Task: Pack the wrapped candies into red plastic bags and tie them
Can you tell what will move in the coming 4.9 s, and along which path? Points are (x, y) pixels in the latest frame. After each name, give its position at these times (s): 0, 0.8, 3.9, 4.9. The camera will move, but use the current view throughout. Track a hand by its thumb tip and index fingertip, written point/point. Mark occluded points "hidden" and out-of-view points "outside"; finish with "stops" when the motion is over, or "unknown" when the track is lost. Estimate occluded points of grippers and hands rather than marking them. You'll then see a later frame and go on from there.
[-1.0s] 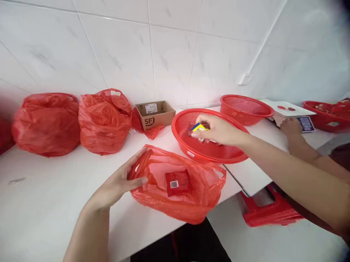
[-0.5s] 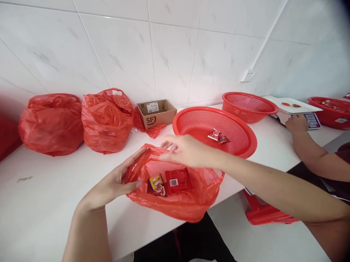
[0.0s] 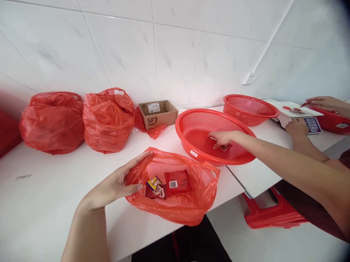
small red plastic bag: (172, 187) (175, 187) (152, 175) (135, 228)
red and white wrapped candy: (214, 138) (153, 180) hidden hidden
left hand: (145, 184)/(150, 152) (143, 182)/(145, 148) (8, 35)/(48, 81) (147, 165)/(150, 169)
right hand: (216, 150)/(210, 142) (191, 138)/(186, 130) (202, 103)/(209, 99) (139, 136)/(132, 131)

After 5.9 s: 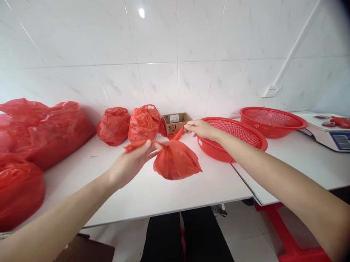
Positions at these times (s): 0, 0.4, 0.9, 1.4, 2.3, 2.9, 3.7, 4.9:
small red plastic bag: (175, 160) (176, 175) (176, 167) (165, 180) (170, 183) (172, 178) (164, 183) hidden
left hand: (153, 143)/(163, 154) (176, 146)/(170, 156) (172, 157)/(171, 156) (167, 152)/(171, 146) (169, 150)/(167, 153) (168, 154)/(171, 156) (168, 162)/(173, 154) unknown
right hand: (183, 128)/(185, 134) (166, 138)/(168, 140) (176, 154)/(177, 150) (172, 154)/(172, 148) (166, 169)/(168, 150) (181, 153)/(180, 154) (172, 155)/(169, 154) (187, 169)/(188, 172)

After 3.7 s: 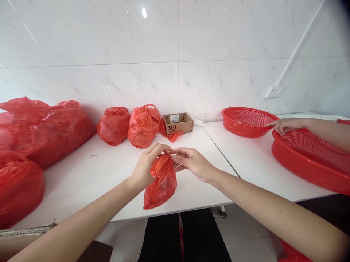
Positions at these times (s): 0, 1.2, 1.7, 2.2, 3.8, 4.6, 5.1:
small red plastic bag: hidden hidden hidden hidden hidden (187, 141) (192, 150)
red bag stuffed with plastic bags: (144, 126) (144, 126) (144, 126) (144, 126) (129, 164) (131, 146) (137, 133)
right hand: (170, 156)/(168, 154) (186, 170)/(187, 173) (188, 170)/(189, 172) (187, 168)/(187, 169) (173, 153)/(172, 153) (203, 142)/(204, 145) (212, 153)/(213, 156)

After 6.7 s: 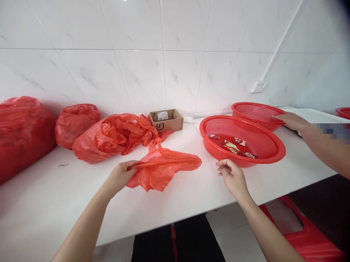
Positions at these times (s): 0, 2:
small red plastic bag: (161, 169) (184, 181)
left hand: (142, 166)/(146, 163) (161, 183)/(158, 165)
right hand: (220, 167)/(218, 168) (224, 147)/(226, 142)

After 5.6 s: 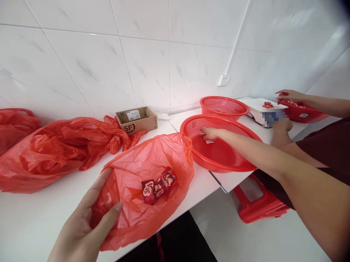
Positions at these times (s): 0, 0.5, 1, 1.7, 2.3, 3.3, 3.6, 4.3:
small red plastic bag: hidden hidden (136, 197) (133, 200) (121, 197) (89, 184) (110, 183) (98, 165)
red plastic basket: (221, 143) (221, 143) (221, 143) (192, 126) (185, 117) stops
pair of red and white wrapped candies: hidden (181, 128) (133, 216) (133, 216) hidden hidden hidden hidden

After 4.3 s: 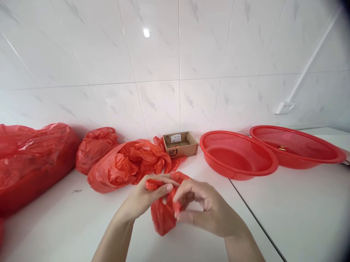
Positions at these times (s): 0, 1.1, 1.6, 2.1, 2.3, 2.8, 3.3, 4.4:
small red plastic bag: (166, 207) (178, 200) (177, 207) (178, 224) (172, 243) (163, 247) (173, 225) (154, 230)
left hand: (174, 185)/(181, 190) (159, 173)/(165, 165) (159, 186)/(166, 175) unknown
right hand: (179, 216)/(178, 204) (176, 160)/(175, 158) (182, 150)/(181, 150) (184, 148)/(184, 148) (173, 164)/(172, 163) (156, 190)/(152, 187) (161, 176)/(166, 173) (155, 196)/(150, 188)

